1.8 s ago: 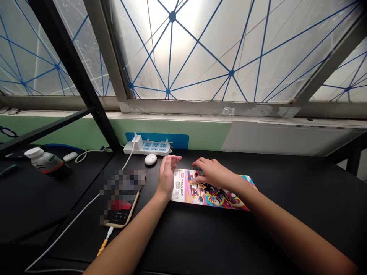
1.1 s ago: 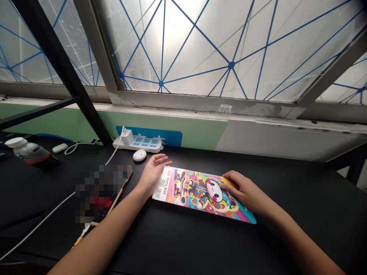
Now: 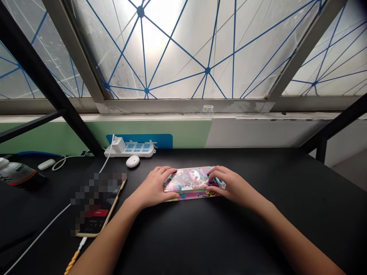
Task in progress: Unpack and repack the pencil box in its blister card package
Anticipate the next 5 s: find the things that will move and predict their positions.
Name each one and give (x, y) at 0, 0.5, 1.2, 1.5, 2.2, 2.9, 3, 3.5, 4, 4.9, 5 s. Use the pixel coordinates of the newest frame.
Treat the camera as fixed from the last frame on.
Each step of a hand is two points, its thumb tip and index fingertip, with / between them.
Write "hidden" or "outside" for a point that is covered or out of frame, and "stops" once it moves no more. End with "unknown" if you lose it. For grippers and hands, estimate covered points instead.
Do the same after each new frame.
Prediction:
colorful printed backing card: (190, 191) (191, 174) (186, 181) (187, 180) (211, 179) (229, 182) (242, 188) (265, 199) (224, 232) (190, 217) (190, 217)
clear plastic blister tray: (190, 181) (191, 178) hidden hidden (169, 184) (181, 183) (185, 183) (180, 183) (182, 181) (184, 178) (186, 177)
green cartoon pencil box: (190, 180) (191, 179) hidden hidden (168, 184) (180, 183) (184, 183) (178, 183) (181, 180) (184, 177) (186, 177)
left hand: (178, 196)/(180, 172) (178, 189)/(187, 169) (179, 194)/(184, 185) (185, 198)/(179, 168) (184, 197)/(177, 168) (177, 185)/(176, 170) (178, 187)/(177, 171) (174, 185)/(170, 174) (176, 183)/(171, 169) (180, 180)/(177, 168) (182, 180)/(178, 167)
right hand: (209, 187)/(210, 184) (212, 185)/(213, 162) (200, 192)/(192, 183) (195, 204)/(186, 180) (217, 199)/(210, 179) (205, 195)/(195, 178) (217, 197)/(207, 180) (244, 200)/(223, 181) (199, 255)/(179, 234) (196, 179)/(197, 173) (198, 180)/(199, 172)

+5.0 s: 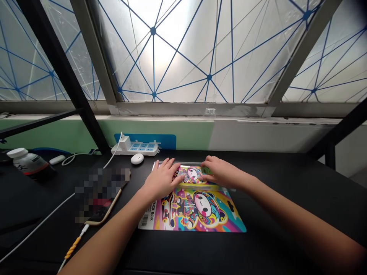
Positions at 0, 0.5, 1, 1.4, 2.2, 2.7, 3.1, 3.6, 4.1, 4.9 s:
clear plastic blister tray: (188, 174) (187, 174) (181, 187) stops
green cartoon pencil box: (188, 174) (186, 174) (188, 181) (190, 213) (198, 213) (197, 212) (191, 206) (190, 206) (190, 204) (194, 208)
left hand: (184, 176)/(181, 165) (180, 172)/(177, 160) (172, 184)/(173, 174) (166, 233)/(164, 199) (163, 219)/(156, 187) (162, 216)/(161, 213) (163, 216)/(158, 195) (161, 218)/(156, 186) (161, 218)/(155, 184) (158, 222)/(155, 192)
right hand: (200, 178)/(201, 170) (198, 178)/(201, 167) (218, 188)/(213, 179) (220, 238)/(216, 216) (244, 208)/(225, 196) (228, 208)/(228, 214) (224, 200)/(226, 197) (181, 198)/(189, 196) (180, 197)/(190, 189) (233, 244)/(224, 189)

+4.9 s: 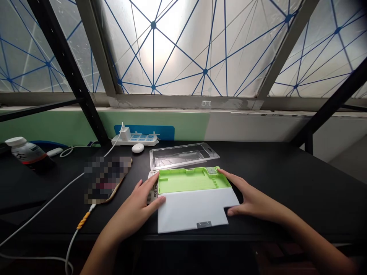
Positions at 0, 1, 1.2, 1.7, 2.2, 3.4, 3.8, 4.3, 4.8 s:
colorful printed backing card: (154, 196) (154, 196) (154, 196) (191, 189) (205, 190) (245, 170) (243, 171) (237, 173) (232, 170)
clear plastic blister tray: (183, 156) (183, 156) (183, 156) (184, 155) (175, 158) (177, 166) (176, 167) (190, 172) (201, 169)
green cartoon pencil box: (194, 183) (182, 147) (179, 157) (181, 155) (173, 156) (174, 162) (174, 163) (187, 168) (196, 166)
left hand: (162, 194)/(158, 172) (168, 154)/(159, 137) (167, 159)/(161, 156) (188, 149)/(179, 142) (182, 154)/(179, 147) (196, 166)/(195, 154) (197, 165)/(195, 155) (200, 146)/(201, 147) (166, 135)/(174, 143)
right hand: (228, 210)/(220, 168) (202, 153)/(202, 139) (199, 157)/(198, 150) (185, 189)/(184, 175) (200, 166)/(205, 164) (218, 158)/(220, 160) (216, 156)/(219, 158) (210, 158)/(213, 161) (216, 166)/(213, 155)

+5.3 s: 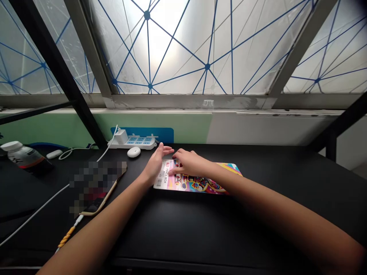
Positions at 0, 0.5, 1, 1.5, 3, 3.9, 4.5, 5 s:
colorful printed backing card: (198, 178) (200, 176) (187, 179) (190, 184) (184, 170) (187, 170) (191, 170) (192, 170)
clear plastic blister tray: (192, 175) (189, 173) (186, 170) (189, 176) hidden hidden hidden hidden
left hand: (162, 143)/(172, 149) (181, 165)/(177, 154) (188, 183)/(190, 176) (184, 186)/(183, 161) (181, 183)/(180, 174) (183, 178)/(175, 159) (181, 188)/(178, 158) (181, 187)/(177, 156)
right hand: (167, 173)/(172, 160) (208, 167)/(214, 163) (210, 180)/(211, 182) (207, 183)/(206, 178) (202, 188)/(195, 178) (219, 192)/(206, 172) (176, 196)/(167, 169) (177, 193)/(167, 167)

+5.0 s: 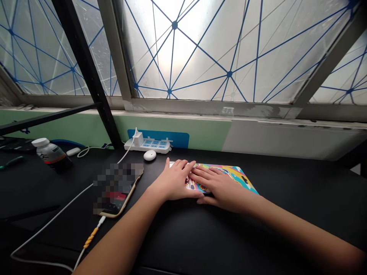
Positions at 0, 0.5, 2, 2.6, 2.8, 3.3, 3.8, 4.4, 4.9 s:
colorful printed backing card: (212, 179) (235, 182) (274, 239) (207, 199) (208, 209) stops
clear plastic blister tray: hidden (187, 180) (196, 169) (200, 169) (199, 170) (201, 171) (202, 175) stops
green cartoon pencil box: hidden (187, 180) (193, 169) (197, 169) (197, 170) (199, 170) (207, 178) (206, 205) (215, 214)
left hand: (204, 197)/(197, 163) (205, 198)/(196, 164) (196, 171)/(192, 160) (199, 171)/(196, 160) (198, 171)/(196, 160) (195, 168)/(192, 157) (182, 178)/(187, 169) (176, 215)/(168, 180) (182, 226)/(170, 181)
right hand: (198, 203)/(187, 175) (237, 205)/(224, 179) (228, 228)/(204, 212) (180, 198)/(178, 201) (204, 169)/(203, 170) (209, 174)/(210, 163) (239, 190)/(231, 175) (239, 238)/(229, 200) (252, 192)/(241, 190)

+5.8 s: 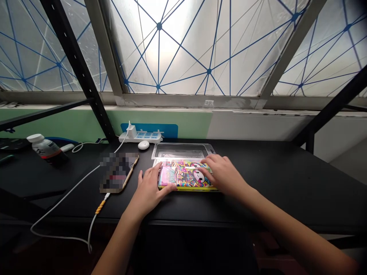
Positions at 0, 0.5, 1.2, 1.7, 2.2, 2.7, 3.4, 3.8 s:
colorful printed backing card: (192, 183) (192, 183) (192, 183) (192, 183) (192, 183) (192, 183) (191, 172) (201, 181)
clear plastic blister tray: (184, 151) (184, 151) (184, 151) (184, 151) (184, 151) (184, 151) (181, 150) (176, 151)
green cartoon pencil box: (189, 175) (189, 173) (189, 176) (190, 174) (189, 140) (184, 153) (178, 150) (175, 150)
left hand: (173, 183)/(164, 164) (173, 183)/(160, 155) (165, 176)/(161, 163) (159, 171)/(157, 161) (176, 142)/(168, 131) (173, 152)/(166, 145) (181, 149)/(176, 144) (177, 149)/(173, 144)
right hand: (200, 169)/(201, 165) (182, 163)/(186, 163) (222, 212)/(211, 171) (215, 186)/(215, 164) (208, 151)/(209, 135) (204, 156)/(200, 148) (191, 191)/(181, 167) (198, 174)/(196, 177)

